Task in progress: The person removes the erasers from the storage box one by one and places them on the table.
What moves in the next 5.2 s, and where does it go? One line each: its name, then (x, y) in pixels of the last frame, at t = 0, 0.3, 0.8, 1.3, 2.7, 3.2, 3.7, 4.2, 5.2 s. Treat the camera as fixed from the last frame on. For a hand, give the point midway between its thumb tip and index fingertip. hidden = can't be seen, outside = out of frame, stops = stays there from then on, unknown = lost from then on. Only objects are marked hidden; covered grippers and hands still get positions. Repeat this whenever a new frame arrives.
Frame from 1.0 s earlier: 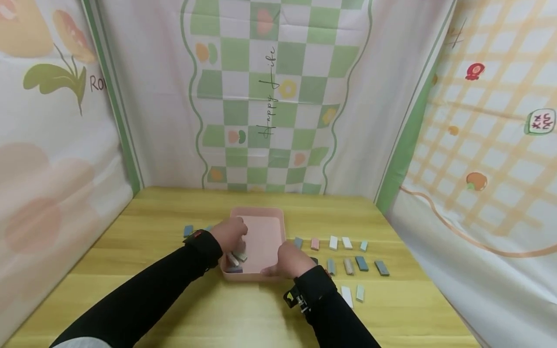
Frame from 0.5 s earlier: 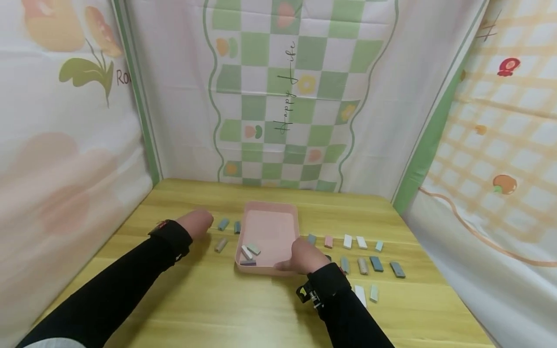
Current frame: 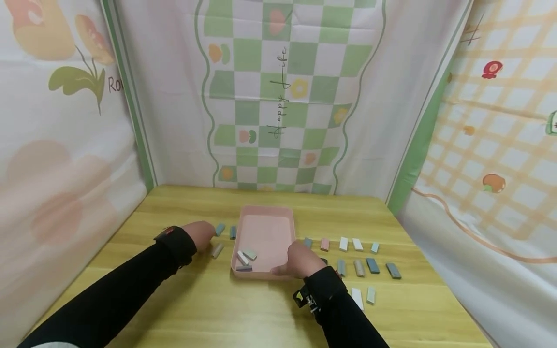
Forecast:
pale green eraser: (250, 254) (250, 254) (249, 245) (249, 236) hidden (183, 245) stops
left hand: (217, 245) (254, 247) (263, 258) (260, 242) (205, 243) (264, 263) (258, 269) (250, 256) (235, 271)

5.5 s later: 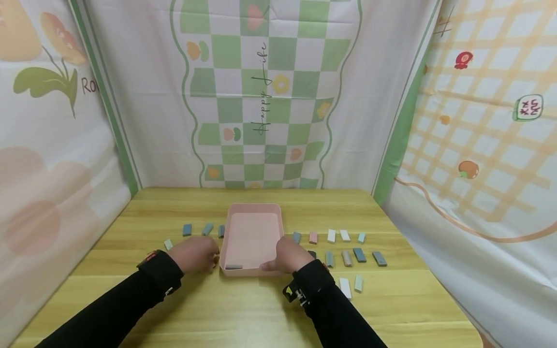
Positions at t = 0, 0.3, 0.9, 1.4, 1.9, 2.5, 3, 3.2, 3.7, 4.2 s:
dark gray eraser: (233, 267) (233, 267) (238, 266) (242, 265) (260, 264) hidden hidden hidden hidden hidden
left hand: (223, 263) (248, 253) (251, 270) (253, 272) (270, 272) (223, 220) (168, 234) stops

